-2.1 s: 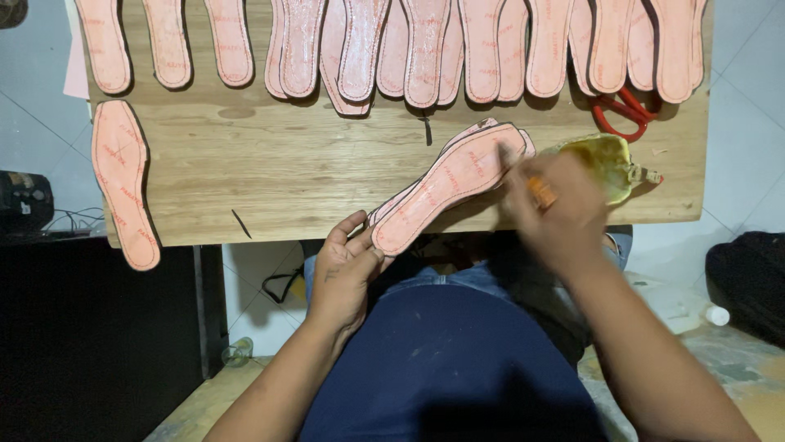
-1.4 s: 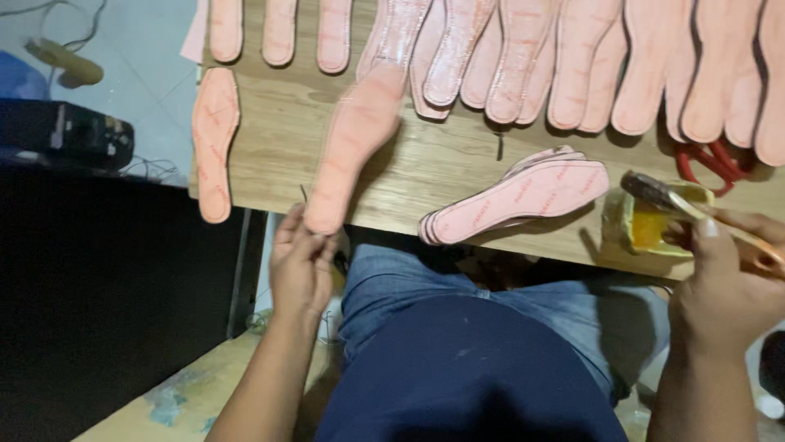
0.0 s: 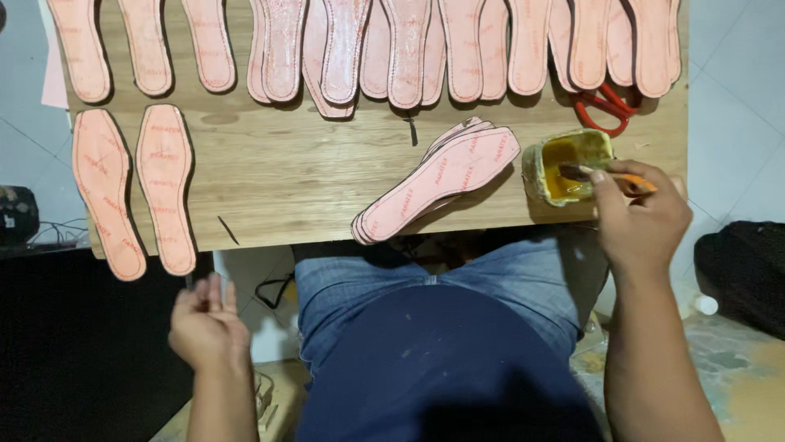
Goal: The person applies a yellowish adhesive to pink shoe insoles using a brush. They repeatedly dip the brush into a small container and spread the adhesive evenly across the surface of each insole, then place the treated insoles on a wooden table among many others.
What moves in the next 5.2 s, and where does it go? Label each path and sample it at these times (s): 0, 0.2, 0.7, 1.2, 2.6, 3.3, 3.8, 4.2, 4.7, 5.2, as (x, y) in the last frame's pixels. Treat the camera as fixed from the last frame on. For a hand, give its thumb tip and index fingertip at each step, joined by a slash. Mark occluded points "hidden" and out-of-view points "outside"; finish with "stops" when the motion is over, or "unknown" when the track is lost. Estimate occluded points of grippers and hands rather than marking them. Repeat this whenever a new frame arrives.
orange-handled glue brush: (607, 179) (597, 178) (632, 186) (479, 193) (605, 181) (598, 194) (528, 123) (508, 126) (526, 150) (545, 168)
pink shoe insole: (439, 180) (439, 180) (439, 180) (425, 190) (427, 181) (443, 176) (437, 182) (437, 183) (438, 179) (434, 176)
left hand: (193, 289)/(196, 282) (269, 272)/(261, 262) (400, 243)/(384, 195) (379, 258)/(361, 220) (388, 251)/(363, 207) (379, 241)/(382, 204) (378, 239)/(382, 204) (378, 240)/(381, 207) (375, 242)/(378, 206) (369, 240)/(371, 208)
right hand: (602, 179)/(615, 173) (596, 173)/(609, 166) (652, 174)/(639, 170) (468, 191)/(473, 177) (587, 172)/(591, 169) (588, 196)/(594, 185) (514, 122)/(520, 130) (492, 129)/(501, 121) (505, 153)/(508, 150) (532, 172)/(537, 158)

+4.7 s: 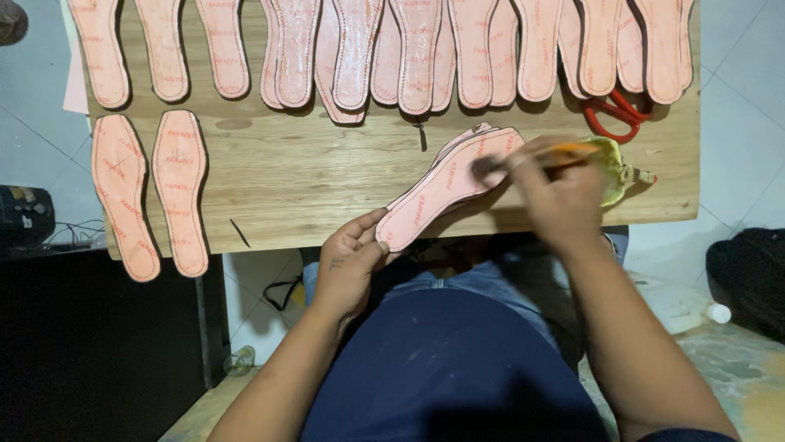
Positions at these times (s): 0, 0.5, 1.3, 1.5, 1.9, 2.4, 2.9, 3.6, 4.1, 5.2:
orange-handled glue brush: (536, 157) (555, 175) (517, 200) (492, 221) (608, 181) (581, 207) (500, 170) (442, 215) (458, 245) (505, 204)
pink shoe insole: (446, 184) (444, 181) (450, 179) (449, 177) (466, 169) (471, 170) (466, 169) stops
left hand: (384, 246)/(387, 211) (379, 245)/(381, 213) (387, 244)/(389, 211) (387, 240)/(388, 208) (403, 233)/(401, 205) (400, 226)/(406, 204) (401, 227)/(405, 205) (402, 228)/(408, 206) (398, 222)/(407, 203) (393, 222)/(399, 206)
right hand: (515, 160)/(518, 156) (542, 179)/(547, 165) (501, 202)/(506, 185) (482, 231)/(481, 214) (590, 180)/(608, 170) (585, 202)/(586, 192) (491, 170)/(501, 162) (434, 225)/(437, 208) (452, 259)/(450, 241) (495, 204)/(499, 195)

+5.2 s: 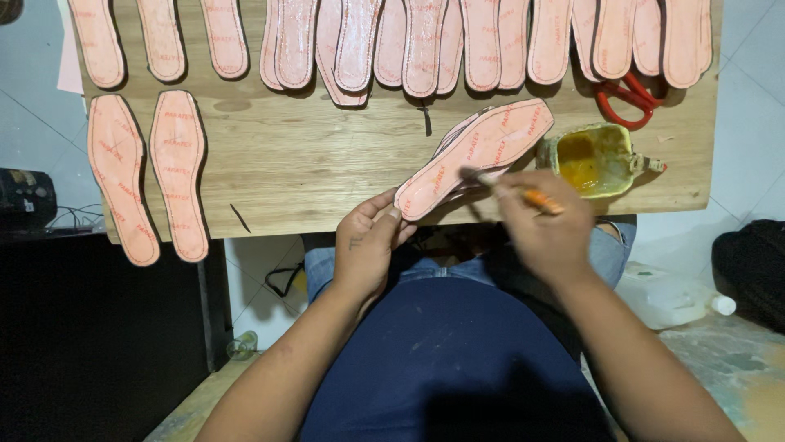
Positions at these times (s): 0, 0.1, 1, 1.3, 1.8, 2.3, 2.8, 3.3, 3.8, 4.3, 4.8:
orange-handled glue brush: (513, 190) (549, 175) (504, 193) (526, 166) (440, 229) (426, 244) (432, 206) (441, 183) (485, 181) (508, 193) (547, 145)
pink shoe insole: (471, 155) (468, 155) (463, 160) (462, 161) (460, 162) (457, 162) (459, 160) (459, 159) (422, 180) (425, 181) (417, 197)
left hand: (396, 208)/(402, 192) (393, 209)/(399, 194) (383, 213)/(390, 200) (384, 216)/(388, 200) (361, 217)/(386, 200) (339, 209)/(385, 199) (388, 227)/(388, 198) (391, 219)/(388, 197) (354, 243)/(343, 218) (354, 245)/(345, 220) (344, 261)/(336, 234)
right hand: (503, 190)/(507, 181) (541, 171)/(542, 165) (494, 201)/(501, 184) (517, 165)/(523, 157) (431, 242)/(430, 224) (424, 265)/(414, 249) (424, 214)/(428, 196) (428, 189)/(436, 174) (476, 184)/(480, 177) (502, 195)/(506, 184) (538, 142)/(547, 135)

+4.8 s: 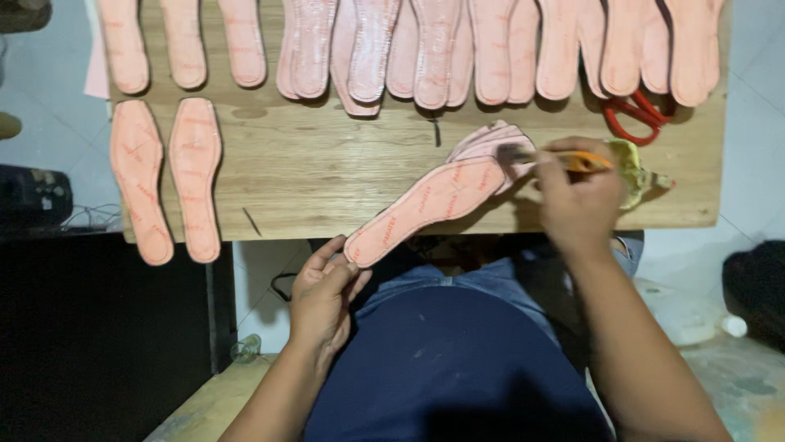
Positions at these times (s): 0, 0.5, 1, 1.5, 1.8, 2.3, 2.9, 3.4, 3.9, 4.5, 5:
orange-handled glue brush: (554, 158) (584, 170) (574, 181) (663, 183) (636, 186) (689, 187) (533, 184) (535, 147) (557, 171) (624, 177) (623, 197)
pink shoe insole: (426, 205) (249, 182) (245, 178) (252, 177) stops
pink shoe insole: (472, 157) (472, 157) (472, 157) (472, 157) (472, 157) (472, 157) (442, 199) (440, 198) (439, 194) (455, 188) (467, 169)
left hand: (352, 266)/(345, 240) (262, 267)/(247, 250) (259, 262)/(247, 257) (259, 263)/(252, 252) (284, 278)/(278, 264) (412, 259)/(384, 206) (402, 260)/(376, 230) (403, 263)/(375, 235) (402, 260)/(373, 230) (383, 243)/(388, 217) (390, 228)/(397, 204)
right hand: (545, 155)/(554, 149) (584, 168)/(597, 164) (574, 182)/(584, 176) (664, 188)/(675, 178) (632, 188)/(643, 184) (677, 190)/(690, 177) (516, 186)/(526, 170) (521, 143)/(530, 136) (536, 173)/(543, 161) (606, 180)/(621, 171) (607, 200)/(623, 186)

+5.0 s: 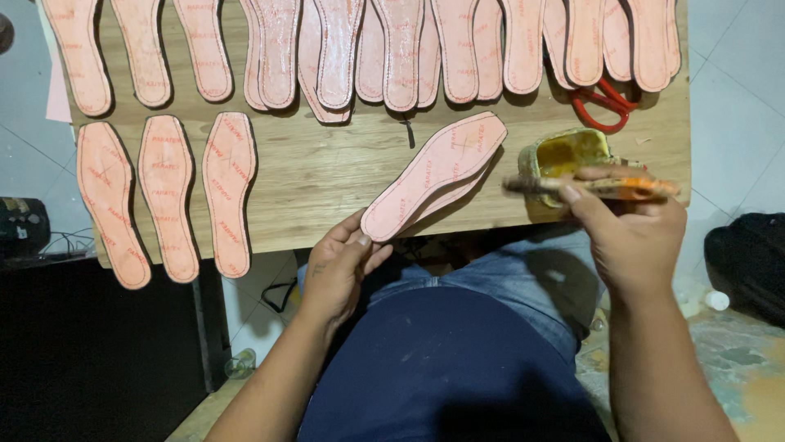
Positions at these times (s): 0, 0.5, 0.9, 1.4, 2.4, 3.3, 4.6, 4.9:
orange-handled glue brush: (589, 188) (530, 158) (534, 152) (483, 174) (591, 171) (469, 151) (535, 195) (578, 168)
right hand: (573, 192)/(587, 177) (517, 157)/(527, 149) (518, 152)/(528, 147) (474, 179)/(475, 164) (571, 167)/(586, 160) (457, 157)/(466, 146) (518, 200)/(522, 184) (566, 166)/(582, 157)

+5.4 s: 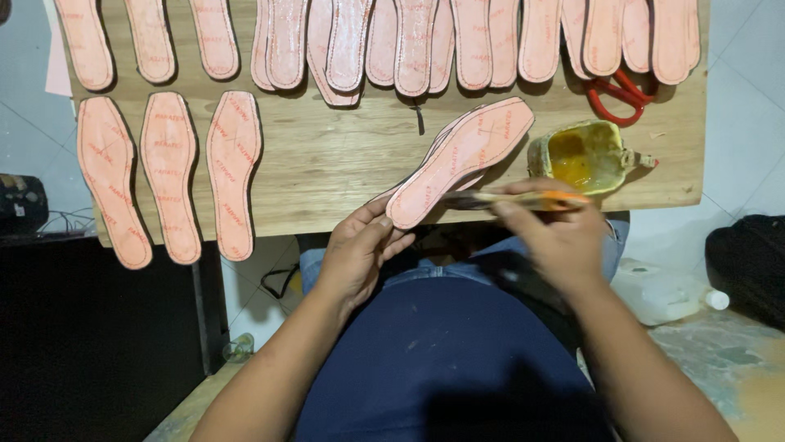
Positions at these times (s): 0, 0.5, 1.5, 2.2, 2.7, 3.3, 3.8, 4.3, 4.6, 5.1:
orange-handled glue brush: (515, 200) (454, 233) (507, 191) (450, 202) (427, 231) (447, 210) (528, 143) (457, 193) (581, 158) (649, 142)
pink shoe insole: (460, 160) (457, 159) (447, 165) (449, 165) (448, 166) (431, 188) (426, 194) (423, 197) (423, 197) (432, 195)
left hand: (391, 216)/(400, 198) (389, 218)/(401, 198) (378, 226)/(391, 206) (379, 225)/(392, 206) (380, 225)/(393, 207) (360, 247)/(372, 230) (354, 252)/(365, 234) (354, 256)/(365, 238) stops
right hand: (505, 208)/(510, 194) (445, 243)/(449, 229) (490, 188)/(497, 182) (445, 215)/(445, 195) (425, 239)/(421, 225) (437, 225)/(437, 202) (510, 144)/(514, 133) (452, 212)/(445, 196) (556, 155)/(566, 152) (625, 143)/(638, 135)

